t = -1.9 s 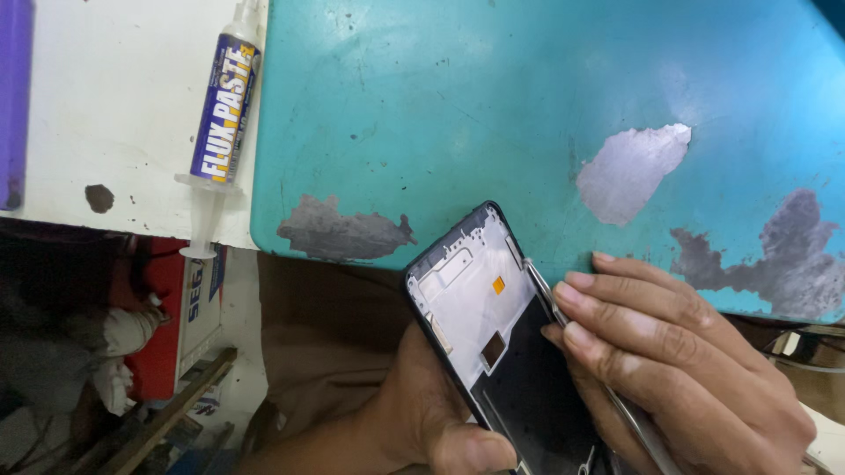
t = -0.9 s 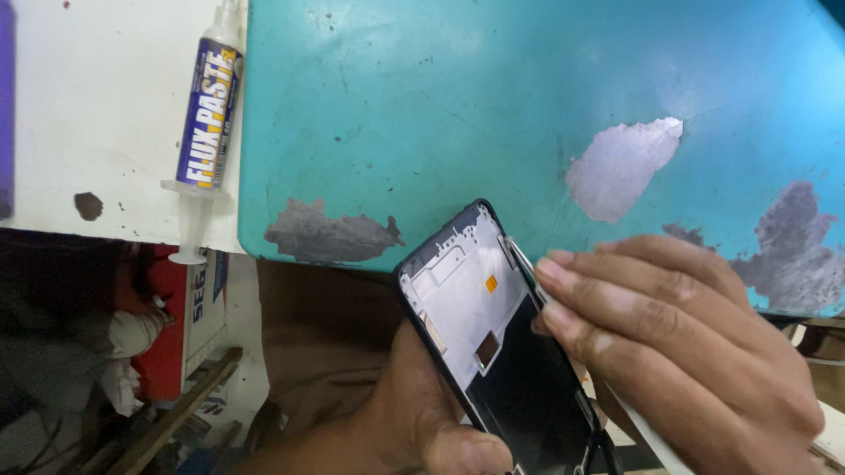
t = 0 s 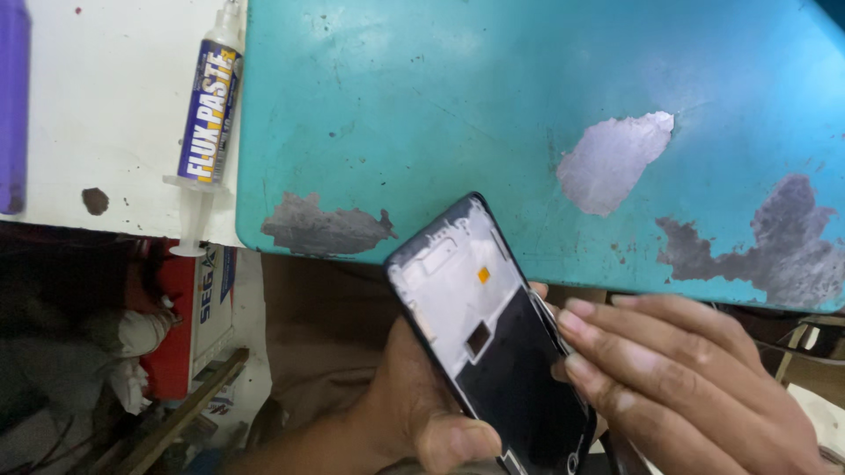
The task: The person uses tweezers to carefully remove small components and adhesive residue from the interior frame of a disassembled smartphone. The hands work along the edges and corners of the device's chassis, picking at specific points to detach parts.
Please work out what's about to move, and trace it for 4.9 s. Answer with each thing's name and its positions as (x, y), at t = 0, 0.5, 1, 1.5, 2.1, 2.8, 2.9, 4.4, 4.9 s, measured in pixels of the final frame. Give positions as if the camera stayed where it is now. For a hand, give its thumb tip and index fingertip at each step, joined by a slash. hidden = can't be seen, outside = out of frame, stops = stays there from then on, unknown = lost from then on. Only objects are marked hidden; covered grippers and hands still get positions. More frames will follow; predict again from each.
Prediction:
black and silver smartphone frame: (491, 338) (485, 336) (490, 332) (491, 339) (488, 334) (510, 433) (584, 388) (551, 372) (548, 401)
metal tweezers: (601, 402) (599, 394) (610, 414) (578, 383) (596, 381) outside outside (712, 401) (738, 385)
left hand: (485, 440)/(515, 280) (461, 438)/(502, 278) (478, 431)/(510, 282) (483, 442)/(516, 290) (477, 436)/(509, 296) (540, 363)/(536, 253) outside/(612, 258) (518, 330)/(538, 281) (520, 411)/(523, 349)
right hand: (567, 382)/(563, 360) (577, 373)/(574, 341) (592, 397)/(588, 368) (571, 411)/(558, 386) (542, 318)/(558, 289) (834, 467)/outside (814, 429)/outside (680, 385)/(718, 377) (670, 355)/(730, 345)

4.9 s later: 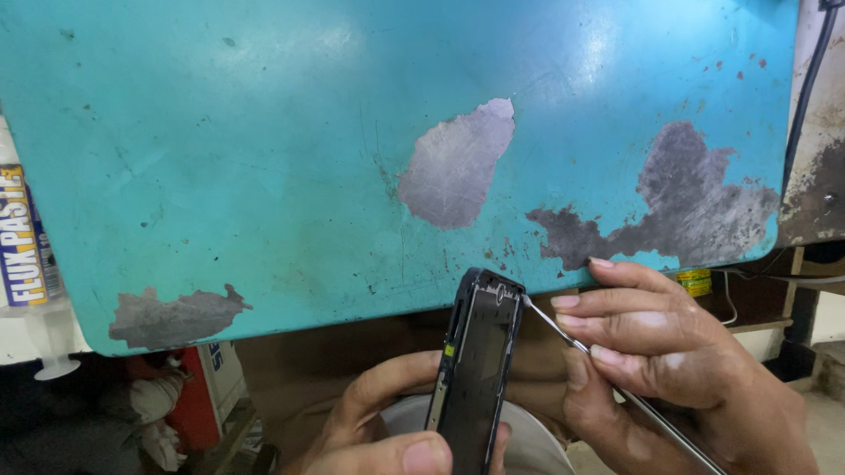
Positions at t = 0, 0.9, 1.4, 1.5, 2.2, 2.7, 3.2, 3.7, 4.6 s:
black and silver smartphone frame: (467, 422) (335, 389) (318, 391) (315, 393) (330, 384) (328, 386) (320, 380) (307, 382) (292, 390)
metal tweezers: (627, 392) (621, 413) (722, 413) (690, 397) (712, 374) (694, 378) (571, 352) (564, 336) (531, 351)
left hand: (426, 446)/(446, 365) (456, 409)/(291, 350) (434, 405)/(269, 356) (432, 408)/(261, 355) (435, 407)/(272, 343) (437, 406)/(275, 351) (409, 407)/(291, 341) (371, 401)/(270, 359) (322, 421)/(255, 368)
right hand: (564, 362)/(607, 350) (544, 355)/(576, 363) (660, 402)/(702, 390) (636, 385)/(680, 379) (630, 292)/(692, 297) (615, 319)/(671, 311) (502, 288)/(549, 308) (507, 300)/(549, 284) (469, 289)/(516, 315)

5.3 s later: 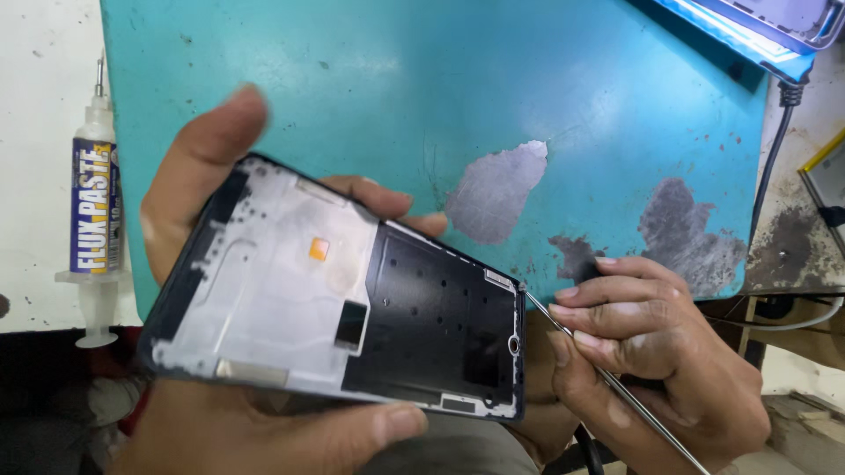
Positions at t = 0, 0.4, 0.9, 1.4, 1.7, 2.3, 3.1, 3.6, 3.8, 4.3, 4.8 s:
black and silver smartphone frame: (354, 293) (373, 231) (357, 240) (366, 241) (362, 245) (361, 243) (342, 246) (328, 248) (327, 262) (320, 272) (320, 286)
metal tweezers: (615, 383) (594, 382) (582, 377) (586, 383) (582, 374) (578, 368) (570, 386) (533, 343) (552, 389) (526, 344) (562, 395)
left hand: (411, 404)/(245, 106) (369, 341)/(339, 85) (351, 345)/(326, 101) (366, 351)/(342, 98) (372, 352)/(345, 103) (366, 348)/(336, 87) (337, 351)/(322, 87) (318, 350)/(308, 83) (316, 368)/(317, 95) (327, 374)/(307, 83) (316, 401)/(310, 95)
right hand: (560, 331)/(588, 344) (545, 336)/(577, 352) (535, 337)/(567, 346) (534, 335)/(572, 353) (533, 336)/(570, 346) (524, 331)/(571, 347) (514, 337)/(547, 337) (480, 302)/(519, 319) (489, 333)/(522, 338) (458, 300)/(496, 307) (507, 356)/(495, 341)

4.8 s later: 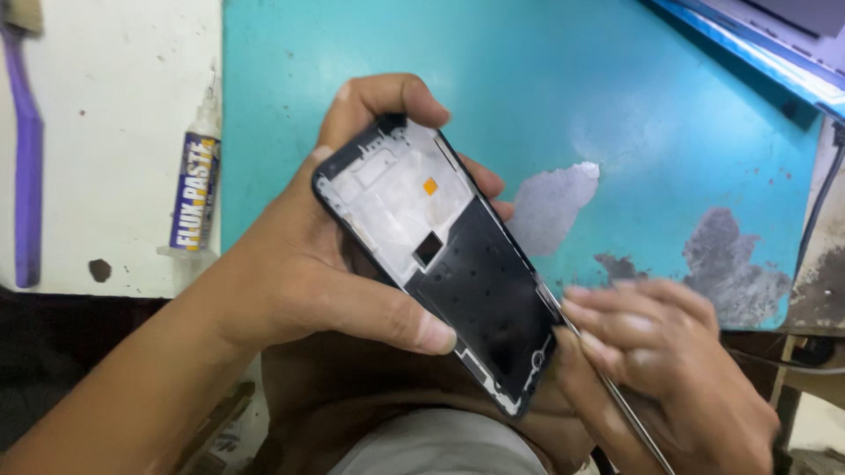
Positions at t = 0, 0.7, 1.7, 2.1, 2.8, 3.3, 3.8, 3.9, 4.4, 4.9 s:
black and silver smartphone frame: (440, 251) (433, 250) (421, 376) (428, 367) (483, 430) (461, 407) (440, 392) (440, 392) (458, 402) (470, 416)
metal tweezers: (611, 388) (616, 382) outside (790, 387) (737, 347) (679, 349) (639, 319) (642, 320) (632, 336) (649, 398)
left hand: (438, 336)/(441, 101) (425, 336)/(419, 101) (469, 440)/(366, 308) (482, 428)/(369, 312) outside/(503, 338) outside/(498, 328) (389, 442)/(490, 328) (395, 445)/(496, 326) (419, 466)/(496, 333) outside/(507, 336)
right hand: (558, 350)/(551, 333) (545, 308)/(584, 332) (769, 333)/(756, 287) (747, 346)/(764, 352) (657, 325)/(706, 311) (607, 331)/(630, 328) (537, 326)/(540, 308) (551, 314)/(530, 299) (532, 298)/(556, 299) (541, 355)/(616, 346)

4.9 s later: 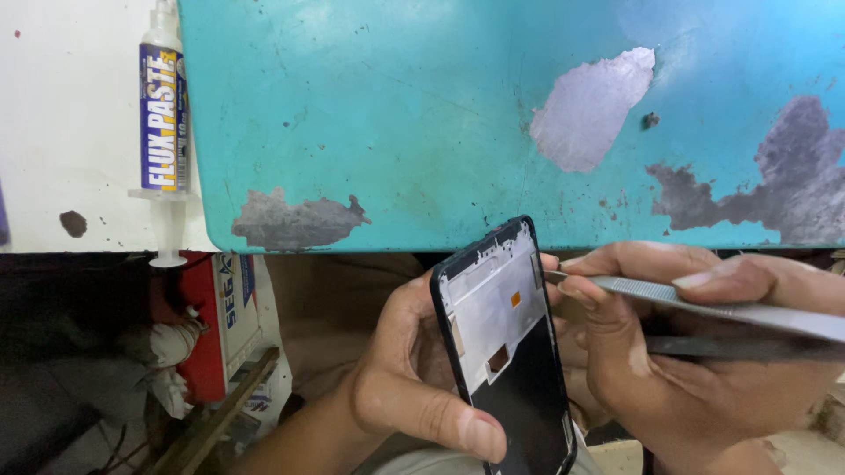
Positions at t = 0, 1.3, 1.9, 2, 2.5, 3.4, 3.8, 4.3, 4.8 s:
black and silver smartphone frame: (507, 354) (531, 365) (543, 377) (531, 434) (436, 333) (421, 311) (425, 306) (416, 313) (414, 312)
metal tweezers: (720, 317) (730, 474) (799, 463) outside outside (749, 252) (753, 259) (765, 335) (651, 314)
left hand: (496, 441)/(541, 266) (545, 457)/(542, 261) outside/(545, 258) outside/(511, 281) (503, 416)/(369, 238) (514, 376)/(358, 288) (507, 374)/(362, 283) (500, 385)/(360, 286) (490, 382)/(352, 285)
right hand: (581, 284)/(675, 262) (622, 410)/(708, 419) (632, 402)/(730, 409) (675, 376)/(802, 377) (607, 187)/(744, 154) (603, 217)/(701, 195) (618, 235)/(709, 202) (679, 285)/(741, 269) (588, 266)/(630, 266)

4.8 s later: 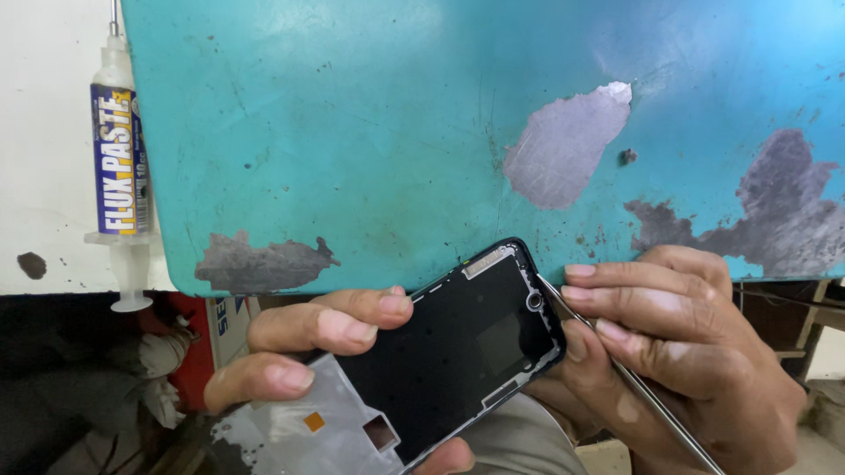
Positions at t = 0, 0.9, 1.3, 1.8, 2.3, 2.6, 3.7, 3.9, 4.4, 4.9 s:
black and silver smartphone frame: (383, 383) (387, 381) (375, 383) (379, 380) (377, 381) (377, 379) (378, 384) (358, 381) (363, 384) (364, 392)
metal tweezers: (634, 383) (613, 379) (605, 377) (622, 379) (619, 374) (609, 371) (606, 382) (594, 369) (600, 371) (613, 379)
left hand: (464, 451)/(312, 364) (459, 443)/(320, 357) (455, 450)/(314, 363) (477, 438)/(318, 362) (465, 441)/(312, 363) (464, 439)/(316, 357) (466, 443)/(317, 362) (454, 444)/(305, 364) (459, 447)/(309, 371) (459, 462)/(304, 380)
right hand: (571, 320)/(612, 331) (560, 326)/(603, 346) (554, 331)/(598, 354) (564, 319)/(609, 339) (565, 330)/(604, 332) (556, 321)/(595, 338) (554, 316)/(598, 350) (550, 301)/(594, 346) (548, 292)/(591, 343) (546, 287)/(597, 333)

